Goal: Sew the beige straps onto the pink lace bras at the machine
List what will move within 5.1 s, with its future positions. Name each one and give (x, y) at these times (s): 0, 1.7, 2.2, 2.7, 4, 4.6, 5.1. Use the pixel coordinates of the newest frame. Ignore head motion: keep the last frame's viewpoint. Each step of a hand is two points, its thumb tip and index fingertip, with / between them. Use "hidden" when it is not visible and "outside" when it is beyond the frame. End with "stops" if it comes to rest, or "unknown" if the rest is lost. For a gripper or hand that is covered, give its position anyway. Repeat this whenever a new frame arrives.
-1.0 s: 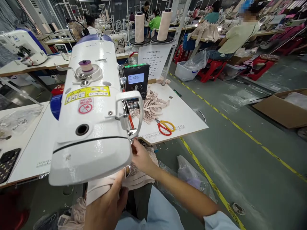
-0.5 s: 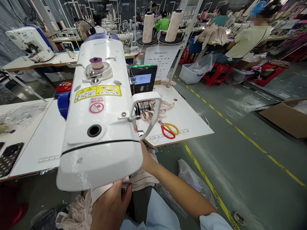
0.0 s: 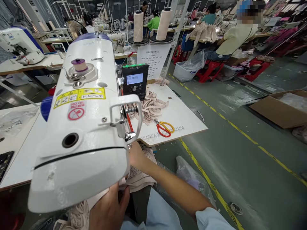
pale pink lace bra: (134, 178) (134, 185) (153, 184) (152, 182) hidden (133, 189) (130, 194)
red and yellow handled scissors: (163, 128) (163, 128) (163, 128) (163, 128) (165, 135) (144, 208) (149, 216)
left hand: (123, 185)/(117, 169) (138, 212)/(128, 191) (159, 186)/(151, 169) (146, 187)/(142, 180) unknown
right hand: (118, 150)/(113, 144) (133, 190)/(129, 182) (139, 207)/(135, 202) (130, 201)/(126, 193) (167, 138)/(167, 134) (150, 214)/(141, 200) (156, 227)/(147, 209)

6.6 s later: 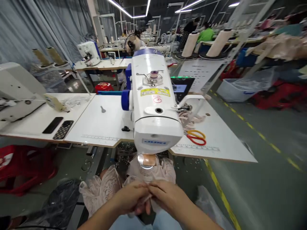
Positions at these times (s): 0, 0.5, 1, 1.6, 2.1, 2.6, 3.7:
pale pink lace bra: (149, 177) (153, 182) (148, 170) (150, 167) (149, 168) (149, 165) (153, 164)
right hand: (156, 198)/(147, 190) (163, 177)/(161, 181) (157, 156)/(157, 154) (153, 142)/(152, 144) unknown

